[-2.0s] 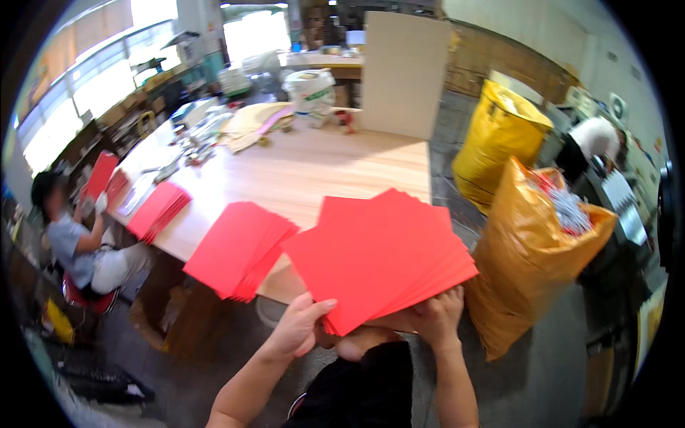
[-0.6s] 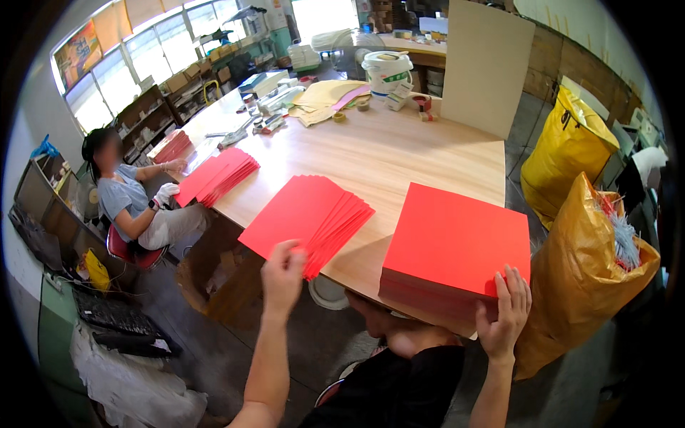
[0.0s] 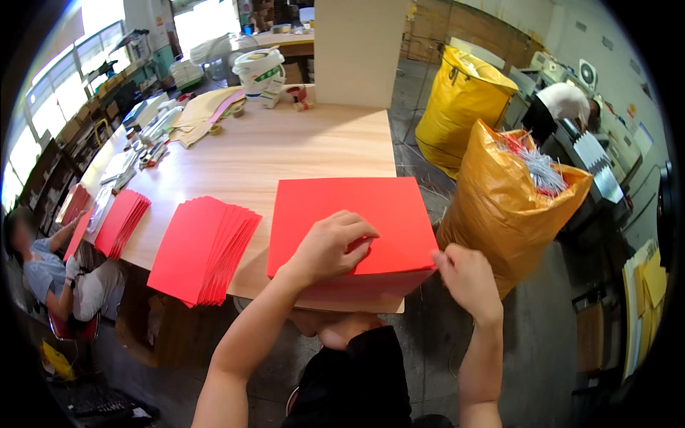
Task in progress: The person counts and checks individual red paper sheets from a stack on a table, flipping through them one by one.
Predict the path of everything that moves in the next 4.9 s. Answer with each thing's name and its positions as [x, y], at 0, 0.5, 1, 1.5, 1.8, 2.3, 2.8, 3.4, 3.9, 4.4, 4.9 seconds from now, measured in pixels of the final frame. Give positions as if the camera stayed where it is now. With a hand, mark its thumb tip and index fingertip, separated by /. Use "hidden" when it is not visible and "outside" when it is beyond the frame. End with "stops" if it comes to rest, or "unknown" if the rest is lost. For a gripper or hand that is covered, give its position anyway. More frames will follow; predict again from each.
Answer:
left hand: [368, 245]/[375, 234] [375, 273]/[382, 238] [374, 265]/[378, 227] [373, 271]/[384, 235] [373, 270]/[382, 233] [370, 274]/[397, 235] [377, 264]/[387, 235] [371, 249]/[386, 236] [375, 272]/[387, 235] [371, 247]/[389, 233] [372, 266]/[384, 236]
right hand: [435, 254]/[451, 268] [439, 218]/[440, 246] [455, 214]/[443, 244] [434, 216]/[437, 243] [439, 220]/[440, 248] [386, 285]/[382, 258] [430, 259]/[439, 259] [422, 221]/[428, 248] [431, 218]/[433, 244] [428, 217]/[430, 243] [442, 223]/[439, 247]

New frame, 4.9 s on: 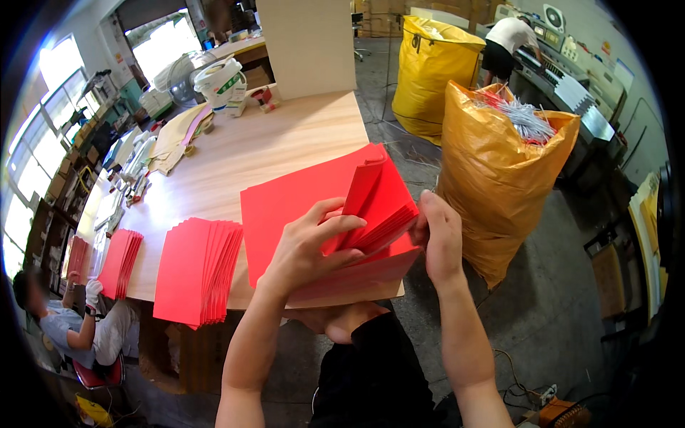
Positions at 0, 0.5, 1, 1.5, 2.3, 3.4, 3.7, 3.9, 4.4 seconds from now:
left hand: [355, 256]/[360, 222] [361, 259]/[381, 225] [364, 252]/[365, 221] [354, 235]/[375, 215] [359, 258]/[364, 223] [360, 256]/[370, 222] [362, 255]/[383, 217] [361, 247]/[369, 206] [355, 238]/[374, 210]
right hand: [419, 196]/[422, 222] [375, 274]/[367, 245] [406, 252]/[406, 233] [399, 207]/[411, 227] [402, 195]/[407, 222] [383, 257]/[382, 233] [376, 272]/[370, 243] [377, 260]/[373, 238] [396, 220]/[415, 235]

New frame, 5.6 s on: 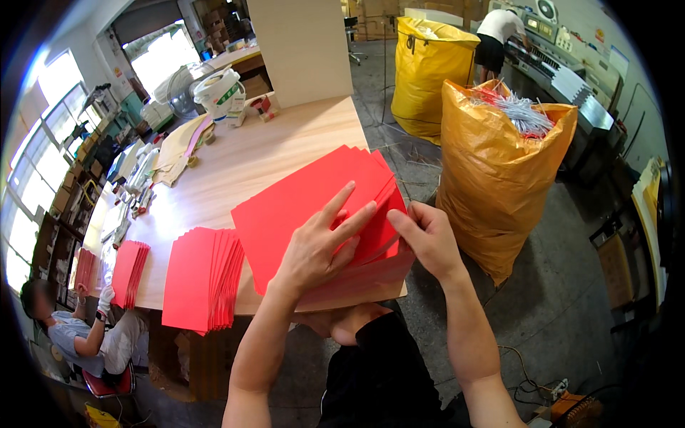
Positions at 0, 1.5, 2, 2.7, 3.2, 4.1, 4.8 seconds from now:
batch of red paper sheets: [317, 216] [320, 214] [334, 238] [182, 272] [195, 279] stops
left hand: [356, 241]/[372, 217] [265, 279]/[266, 244] [259, 307]/[257, 300] [186, 325]/[192, 315] [189, 315]/[198, 309] [342, 232]/[343, 208] [341, 239]/[345, 227]
right hand: [393, 211]/[398, 231] [367, 275]/[365, 250] [374, 268]/[374, 251] [378, 262]/[374, 235] [377, 263]/[376, 236] [415, 234]/[420, 243] [401, 210]/[407, 234]

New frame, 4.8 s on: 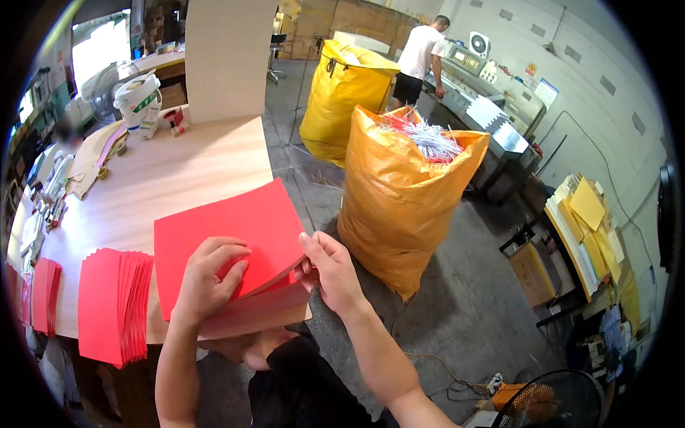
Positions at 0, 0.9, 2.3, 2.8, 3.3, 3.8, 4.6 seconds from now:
left hand: [241, 265]/[244, 254] [259, 289]/[250, 258] [265, 292]/[274, 249] [263, 279]/[258, 253] [254, 266]/[263, 240] [265, 288]/[263, 255] [255, 275]/[263, 245]
right hand: [298, 237]/[305, 259] [301, 228]/[312, 254] [282, 300]/[268, 274] [285, 291]/[273, 267] [295, 247]/[316, 258] [295, 226]/[304, 252] [313, 220]/[311, 255]

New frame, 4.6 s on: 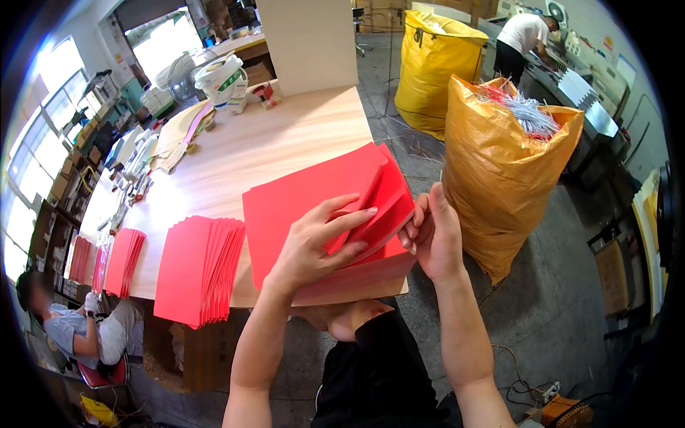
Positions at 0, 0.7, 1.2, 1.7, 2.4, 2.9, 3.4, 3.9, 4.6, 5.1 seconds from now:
left hand: [360, 243]/[371, 212] [365, 256]/[363, 220] [365, 258]/[380, 221] [368, 244]/[369, 216] [355, 226]/[380, 209] [374, 257]/[378, 220] [370, 258]/[375, 219] [361, 236]/[377, 217] [367, 257]/[371, 219] [368, 257]/[387, 215]
right hand: [426, 188]/[420, 225] [412, 192]/[415, 220] [377, 267]/[372, 239] [380, 261]/[380, 241] [405, 201]/[413, 224] [409, 199]/[411, 224] [422, 192]/[417, 231] [405, 197]/[413, 226] [432, 199]/[425, 232] [384, 268]/[375, 243]

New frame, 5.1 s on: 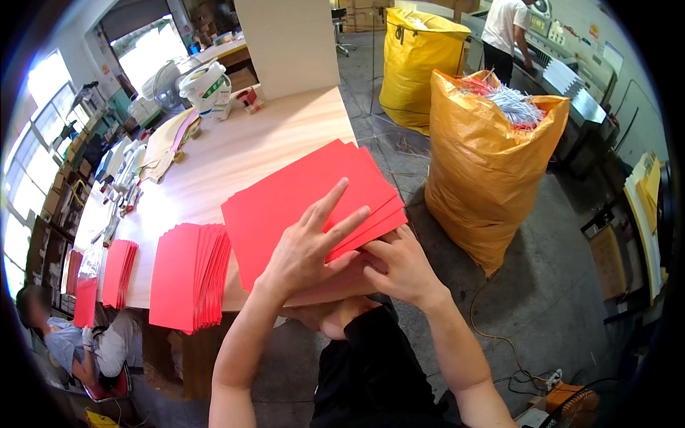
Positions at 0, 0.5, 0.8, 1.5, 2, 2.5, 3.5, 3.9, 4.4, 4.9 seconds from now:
batch of red paper sheets: [311, 212] [308, 211] [303, 211] [299, 211] [299, 210] [298, 211] [310, 211] [305, 213] [318, 239] [224, 257]
left hand: [352, 255]/[367, 212] [356, 246]/[354, 214] [351, 236]/[360, 198] [357, 253]/[362, 218] [355, 257]/[360, 218] [350, 238]/[361, 217] [347, 256]/[361, 202] [236, 279]/[238, 257] [244, 304]/[257, 296] [209, 321]/[214, 307]
right hand: [368, 265]/[357, 241] [392, 243]/[396, 233] [392, 224]/[412, 232] [388, 195]/[394, 219] [390, 193]/[393, 222] [388, 196]/[395, 221] [362, 269]/[353, 245] [353, 272]/[349, 243] [347, 276]/[353, 246] [361, 261]/[358, 232]

